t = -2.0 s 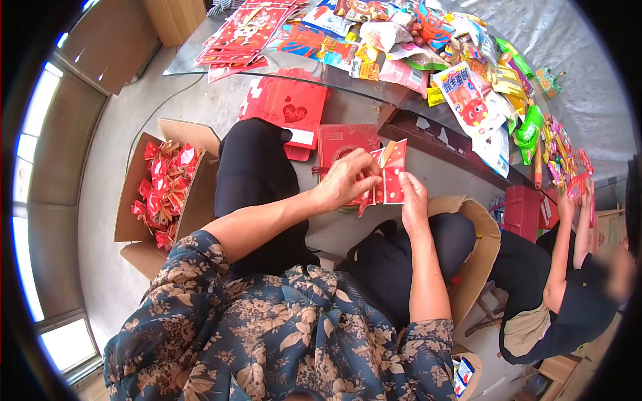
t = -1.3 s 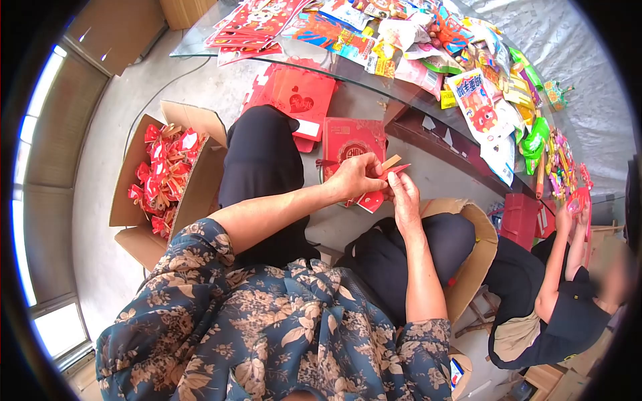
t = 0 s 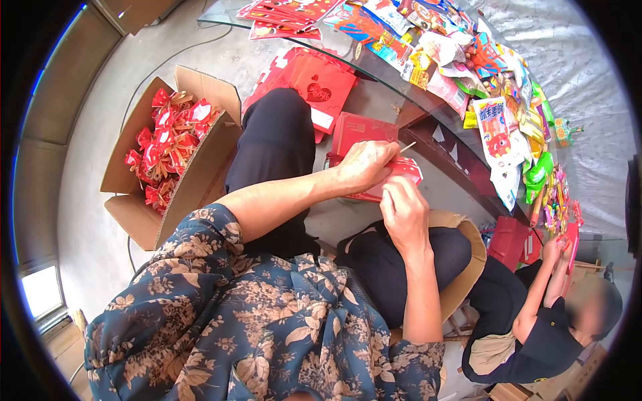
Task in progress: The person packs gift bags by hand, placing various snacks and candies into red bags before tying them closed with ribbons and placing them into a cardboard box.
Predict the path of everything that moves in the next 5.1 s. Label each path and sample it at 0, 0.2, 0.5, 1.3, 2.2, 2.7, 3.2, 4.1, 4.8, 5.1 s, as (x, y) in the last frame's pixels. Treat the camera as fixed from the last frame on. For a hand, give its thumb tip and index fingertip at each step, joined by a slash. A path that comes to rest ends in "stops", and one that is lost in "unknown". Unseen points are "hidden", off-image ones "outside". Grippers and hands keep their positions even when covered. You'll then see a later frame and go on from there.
red gift bag with ribbon: (393, 176) (401, 175) (388, 182) (381, 188) (398, 197) (393, 186) (404, 180) (394, 164) (406, 178) (401, 215)
white snack pouch with red cartoon: (498, 133) (498, 133) (498, 133) (498, 133) (498, 133) (498, 133) (498, 133) (496, 138) (482, 172) (431, 181)
left hand: (387, 167)/(390, 158) (388, 171)/(391, 163) (387, 166)/(391, 160) (392, 167)/(393, 159) (387, 206)/(392, 202) (387, 230)/(389, 226) (389, 190)/(396, 183) (390, 170)/(390, 166) (405, 187)/(414, 123) (406, 162)/(422, 141)
right hand: (389, 194)/(389, 188) (387, 189)/(384, 180) (368, 169)/(369, 157) (417, 180)/(417, 174) (423, 200)/(417, 193) (393, 174)/(380, 174) (416, 174)/(403, 166) (511, 159)/(511, 163) (502, 184)/(507, 159) (461, 201)/(460, 171)

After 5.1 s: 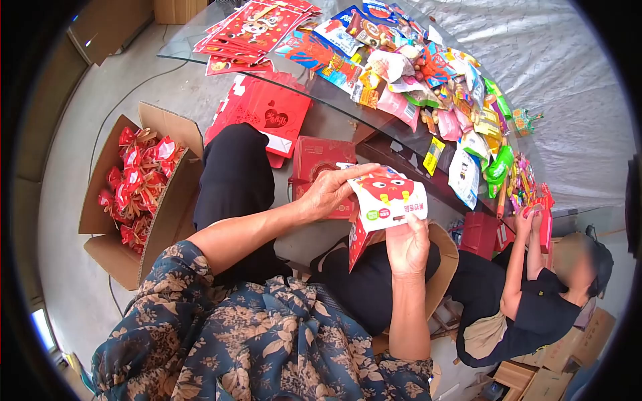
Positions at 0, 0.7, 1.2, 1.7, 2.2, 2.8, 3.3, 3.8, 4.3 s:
red gift bag with ribbon: (361, 233) (346, 238) (347, 234) (352, 229) (356, 184) (348, 183) (340, 190) (328, 198) (326, 193)
white snack pouch with red cartoon: (387, 195) (385, 207) (392, 194) (394, 203) (408, 208) (390, 206) (388, 208) (378, 214) (382, 214)
left hand: (360, 182)/(373, 161) (366, 209)/(383, 186) (368, 202)/(367, 204) (367, 214)/(375, 196) (347, 207)/(356, 204) (349, 214)/(357, 212) (354, 226)/(360, 222) (354, 218)/(368, 212) (357, 237)/(362, 231)
right hand: (415, 213)/(412, 184) (400, 212)/(397, 201) (406, 209)/(404, 194) (407, 208)/(406, 196) (424, 211)/(426, 200) (402, 207)/(405, 200) (390, 208)/(392, 200) (380, 216)/(380, 208) (378, 214)/(376, 207)

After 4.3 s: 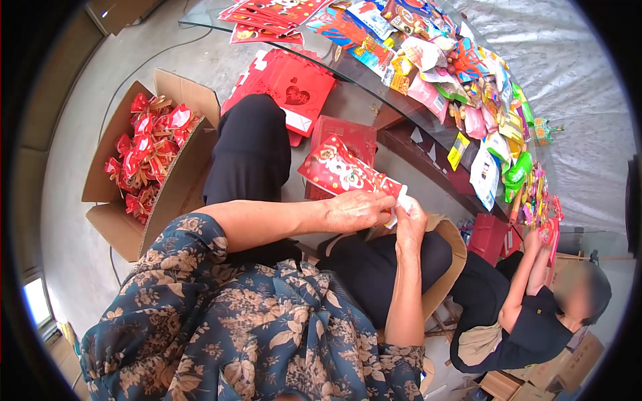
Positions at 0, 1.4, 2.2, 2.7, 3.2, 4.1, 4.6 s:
red gift bag with ribbon: (347, 175) (374, 180) (385, 182) (379, 183) (377, 195) (368, 194) (371, 189)
small yellow sachet: (457, 151) (457, 151) (460, 149) (412, 190) (399, 190) hidden hidden
left hand: (375, 225)/(381, 219) (364, 185)/(369, 181) (364, 181)/(368, 180) (364, 187)/(367, 186) (359, 195)/(365, 195) (352, 194)/(365, 192) (359, 203)/(365, 202)
right hand: (397, 203)/(396, 196) (396, 192)/(391, 181) (455, 165)/(463, 157) (432, 198)/(430, 196) (413, 200)/(419, 191) (389, 198)/(389, 199) (437, 159)/(438, 155)

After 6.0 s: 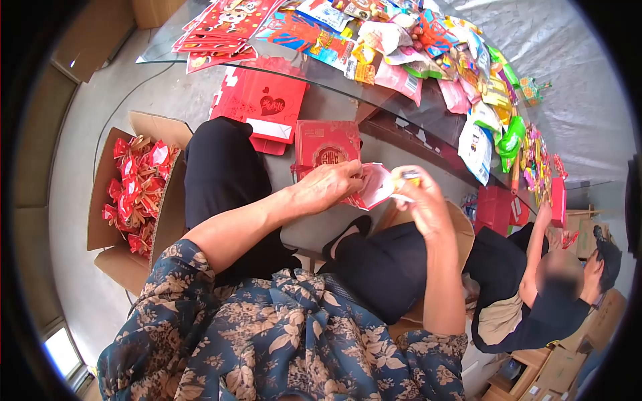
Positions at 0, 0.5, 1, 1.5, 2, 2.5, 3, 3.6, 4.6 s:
red gift bag with ribbon: (367, 186) (367, 184) (370, 187) (369, 186) (369, 185) (363, 177) (364, 172) (368, 177) (359, 181)
small white snack packet: (392, 37) (392, 37) (392, 37) (392, 37) (392, 37) (392, 37) (379, 25) (405, 53) hidden
right hand: (399, 180)/(398, 174) (385, 194)/(383, 182) (446, 188)/(439, 187) (452, 162)/(445, 159) (433, 66)/(432, 59) (404, 28)/(403, 19) (380, 27)/(384, 14) (425, 57)/(413, 50) (381, 212)/(375, 205)

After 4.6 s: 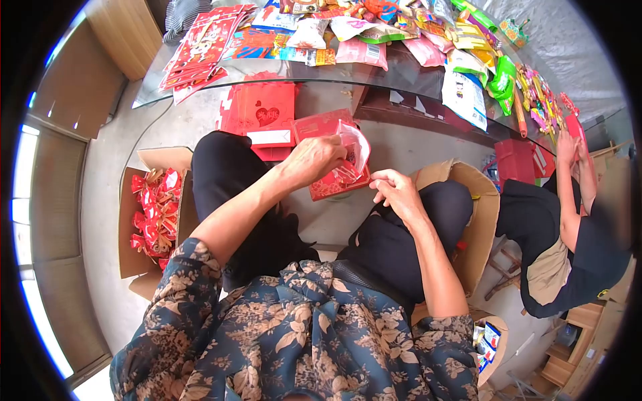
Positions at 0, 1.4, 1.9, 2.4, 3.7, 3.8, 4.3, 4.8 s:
red gift bag with ribbon: (347, 156) (347, 151) (334, 149) (333, 145) (338, 146) (337, 147) (339, 146) (336, 153)
left hand: (339, 163)/(338, 158) (359, 147)/(355, 144) (348, 163)/(353, 179) (348, 157)/(354, 162) (347, 156)/(353, 161) (347, 156)/(353, 161) (347, 159)/(353, 165) (339, 156)/(346, 159)
right hand: (378, 182)/(373, 178) (345, 167)/(338, 176) (348, 173)/(339, 183) (345, 180)/(336, 192) (349, 177)/(346, 176) (349, 173)/(345, 172) (343, 180)/(340, 183) (342, 212)/(339, 215)

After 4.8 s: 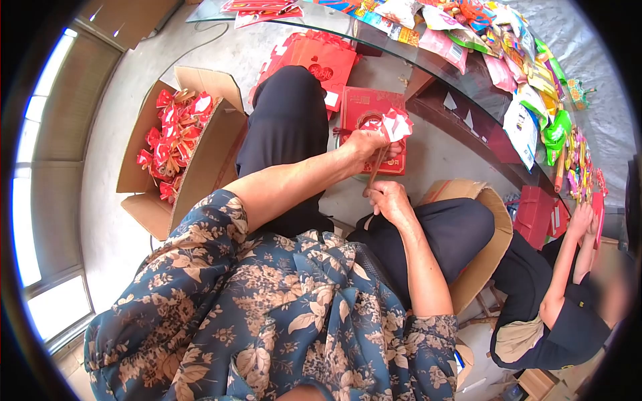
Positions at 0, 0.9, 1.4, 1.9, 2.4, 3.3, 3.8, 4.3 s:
red gift bag with ribbon: (387, 132) (391, 136) (393, 140) (392, 139) (393, 144) (392, 147) (391, 138) (388, 135)
left hand: (390, 137)/(394, 142) (388, 139)/(393, 143) (388, 146)/(386, 153) (396, 145)/(393, 151) (398, 154)/(396, 153) (398, 156)/(397, 156) (394, 145)/(396, 154) (389, 144)/(395, 146)
right hand: (372, 193)/(367, 195) (377, 164)/(373, 175) (376, 168)/(371, 173) (404, 154)/(411, 145) (406, 153)/(412, 151) (410, 146)/(412, 140) (410, 155)/(406, 154) (387, 152)/(382, 156)

